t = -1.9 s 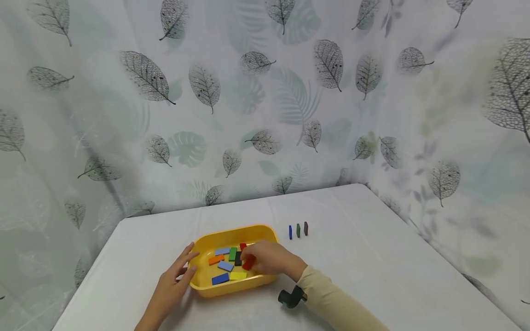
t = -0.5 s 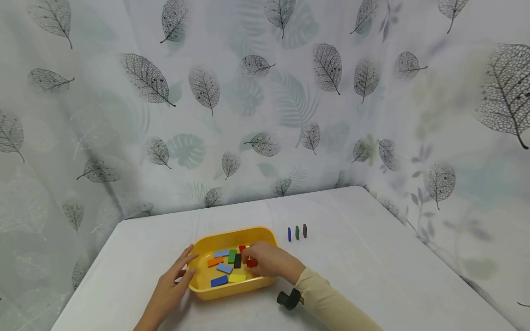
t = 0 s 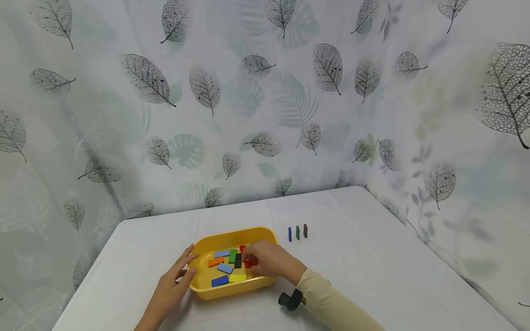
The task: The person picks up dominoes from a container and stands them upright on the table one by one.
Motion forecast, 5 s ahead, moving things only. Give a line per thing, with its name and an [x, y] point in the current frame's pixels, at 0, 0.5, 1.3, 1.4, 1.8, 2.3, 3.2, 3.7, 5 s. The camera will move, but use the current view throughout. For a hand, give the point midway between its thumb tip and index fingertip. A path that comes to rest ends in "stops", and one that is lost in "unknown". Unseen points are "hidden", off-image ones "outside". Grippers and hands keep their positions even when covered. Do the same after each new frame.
red domino: [251, 263] [250, 262] [247, 259] [247, 258] [252, 248] [258, 238] [277, 220] [293, 211] [309, 215]
right hand: [248, 268] [249, 267] [247, 264] [248, 263] [252, 253] [258, 242] [277, 223] [293, 213] [310, 214]

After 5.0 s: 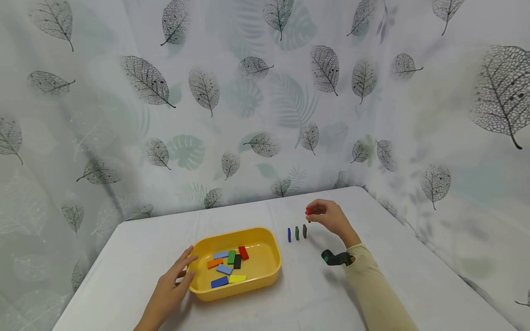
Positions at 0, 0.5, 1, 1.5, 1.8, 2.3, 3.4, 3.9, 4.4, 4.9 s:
red domino: [308, 214] [310, 220] [311, 223] [311, 227] stops
right hand: [309, 214] [312, 218] [312, 221] [312, 226] [312, 227] [312, 227] [300, 208] [277, 216] [250, 237] [242, 251]

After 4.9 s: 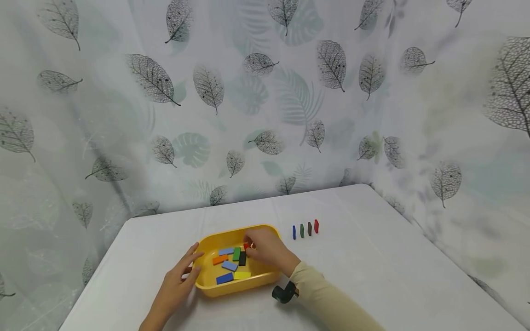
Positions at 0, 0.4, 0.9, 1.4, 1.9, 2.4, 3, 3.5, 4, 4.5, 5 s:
red domino: [248, 247] [248, 252] hidden hidden hidden hidden [247, 251] [247, 245] [247, 241] [251, 235] [256, 229]
right hand: [248, 249] [246, 256] [250, 258] [250, 255] [251, 253] [251, 252] [251, 254] [246, 249] [245, 245] [247, 239] [253, 235]

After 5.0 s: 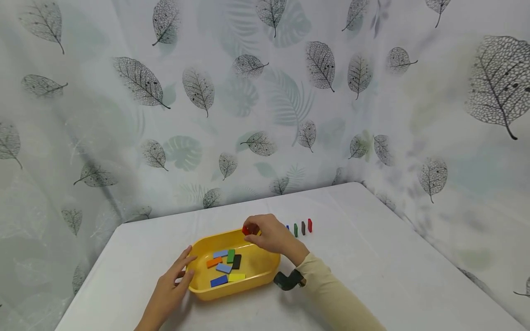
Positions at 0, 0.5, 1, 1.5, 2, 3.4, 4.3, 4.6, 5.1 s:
red domino: [249, 230] [254, 228] [261, 222] [268, 215] [277, 209] [304, 201] [315, 206] [316, 211] [316, 216]
right hand: [246, 236] [251, 235] [259, 228] [267, 221] [277, 214] [304, 205] [316, 207] [317, 211] [317, 216]

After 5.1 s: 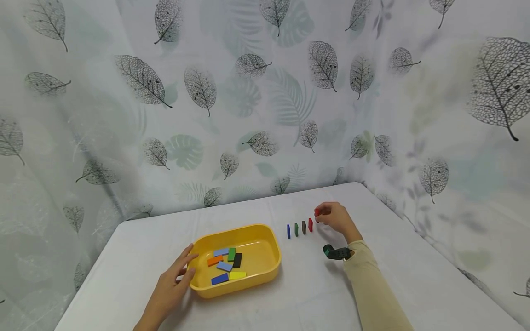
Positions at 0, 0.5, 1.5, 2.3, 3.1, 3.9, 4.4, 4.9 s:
right hand: [318, 216] [318, 221] [318, 223] [310, 204] [261, 223] [237, 257] [235, 271] [241, 274]

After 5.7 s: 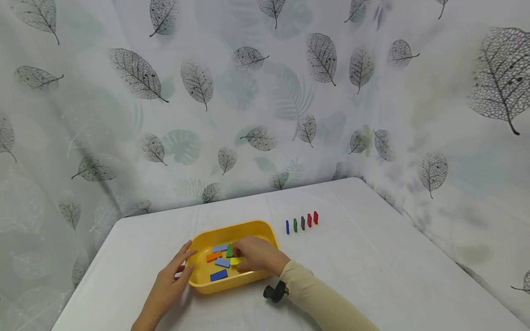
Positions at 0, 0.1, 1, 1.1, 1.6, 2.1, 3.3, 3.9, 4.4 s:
yellow domino: [236, 261] [236, 261] [239, 255] [238, 254] [236, 256] [236, 252] [245, 235] [257, 222] [270, 211]
right hand: [238, 266] [239, 264] [237, 261] [237, 260] [237, 258] [236, 256] [245, 238] [258, 225] [271, 215]

